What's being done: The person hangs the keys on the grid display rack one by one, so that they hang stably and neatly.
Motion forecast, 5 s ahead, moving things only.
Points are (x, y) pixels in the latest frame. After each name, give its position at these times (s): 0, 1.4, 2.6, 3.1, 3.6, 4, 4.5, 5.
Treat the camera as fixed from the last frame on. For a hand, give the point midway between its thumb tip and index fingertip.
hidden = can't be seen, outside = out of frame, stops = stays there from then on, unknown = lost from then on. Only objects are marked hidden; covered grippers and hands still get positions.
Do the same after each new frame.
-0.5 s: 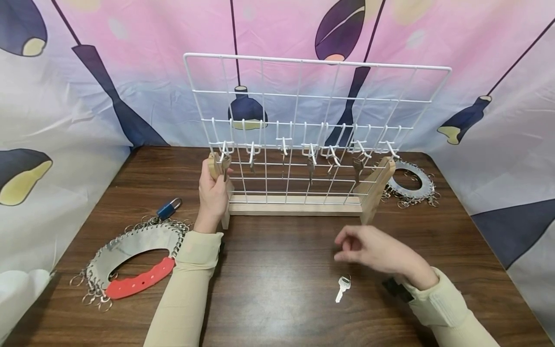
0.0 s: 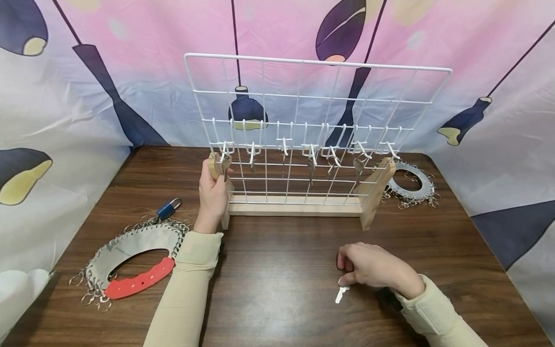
silver key with ring: (342, 291) (342, 289) (341, 272) (341, 253) (352, 217) (377, 194) (397, 172) (397, 169)
right hand: (335, 278) (336, 282) (338, 264) (340, 245) (355, 212) (381, 187) (402, 165) (401, 158)

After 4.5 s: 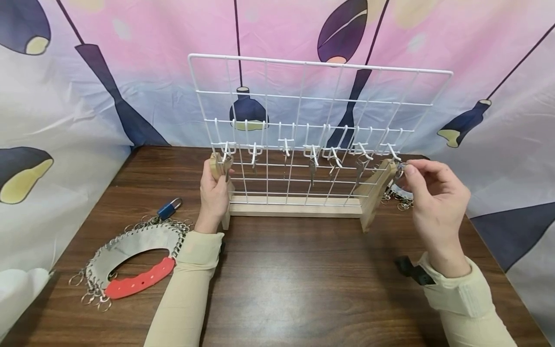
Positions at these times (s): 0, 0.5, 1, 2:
silver key with ring: (398, 173) (398, 170) (396, 168) (386, 170)

